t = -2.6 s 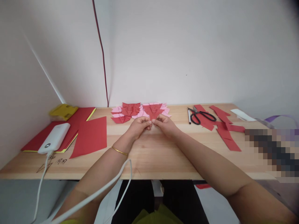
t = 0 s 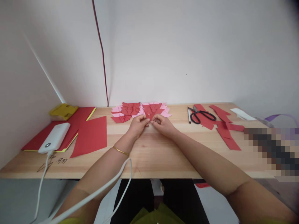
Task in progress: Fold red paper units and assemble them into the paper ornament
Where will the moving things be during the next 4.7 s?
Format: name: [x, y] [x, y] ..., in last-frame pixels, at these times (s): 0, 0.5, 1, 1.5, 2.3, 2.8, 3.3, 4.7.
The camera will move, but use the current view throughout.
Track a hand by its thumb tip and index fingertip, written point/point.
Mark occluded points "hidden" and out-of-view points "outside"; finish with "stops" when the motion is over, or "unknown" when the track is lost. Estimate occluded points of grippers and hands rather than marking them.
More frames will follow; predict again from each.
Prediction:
left hand: [151, 120]/[147, 122] [153, 121]/[149, 122] [153, 121]/[149, 122] [153, 123]/[152, 125] [153, 122]/[151, 124] stops

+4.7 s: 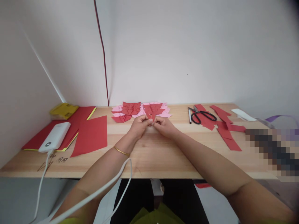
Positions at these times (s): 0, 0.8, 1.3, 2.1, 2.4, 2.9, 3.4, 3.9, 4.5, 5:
right hand: [152, 123]/[155, 126] [154, 120]/[157, 121] [153, 120]/[156, 122] [152, 120]/[153, 120] [153, 119]/[153, 121] unknown

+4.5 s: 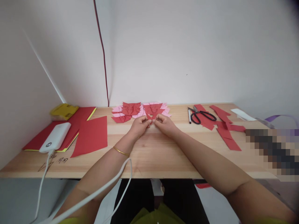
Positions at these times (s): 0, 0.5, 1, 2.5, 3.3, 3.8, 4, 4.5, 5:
left hand: [153, 120]/[148, 124] [153, 120]/[149, 124] [152, 119]/[148, 123] [150, 117]/[147, 122] [151, 118]/[149, 120] [145, 112]/[148, 120] [152, 119]/[149, 122] stops
right hand: [154, 121]/[157, 123] [154, 120]/[157, 123] [152, 122]/[154, 125] [151, 123]/[152, 126] [152, 124]/[152, 126] [152, 124]/[152, 127] [152, 123]/[153, 126] [152, 124]/[154, 127] [151, 122]/[153, 124]

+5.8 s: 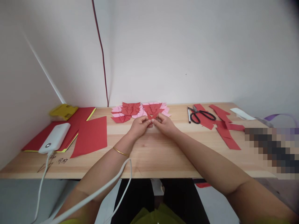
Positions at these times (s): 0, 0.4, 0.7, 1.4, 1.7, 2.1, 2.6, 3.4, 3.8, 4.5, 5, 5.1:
right hand: [152, 120]/[154, 121] [152, 120]/[153, 120] [153, 120]/[152, 117] [153, 121]/[153, 117] [153, 120]/[154, 119] [153, 120]/[153, 119] [153, 118]/[155, 122] [158, 113]/[158, 114] [153, 120]/[153, 120] [151, 122]/[152, 119] [150, 123]/[149, 123] [150, 123]/[149, 123]

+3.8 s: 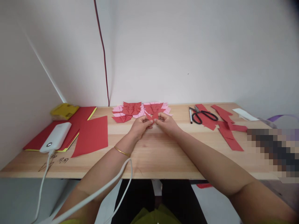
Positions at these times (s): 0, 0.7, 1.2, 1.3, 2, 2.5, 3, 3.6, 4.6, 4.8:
left hand: [155, 121]/[153, 120] [154, 120]/[151, 120] [153, 118]/[151, 119] [153, 119]/[151, 119] [153, 120]/[151, 120] [152, 120]/[150, 121] [152, 120]/[150, 120] [150, 116]/[150, 121] [152, 118]/[151, 121] [153, 118]/[153, 123]

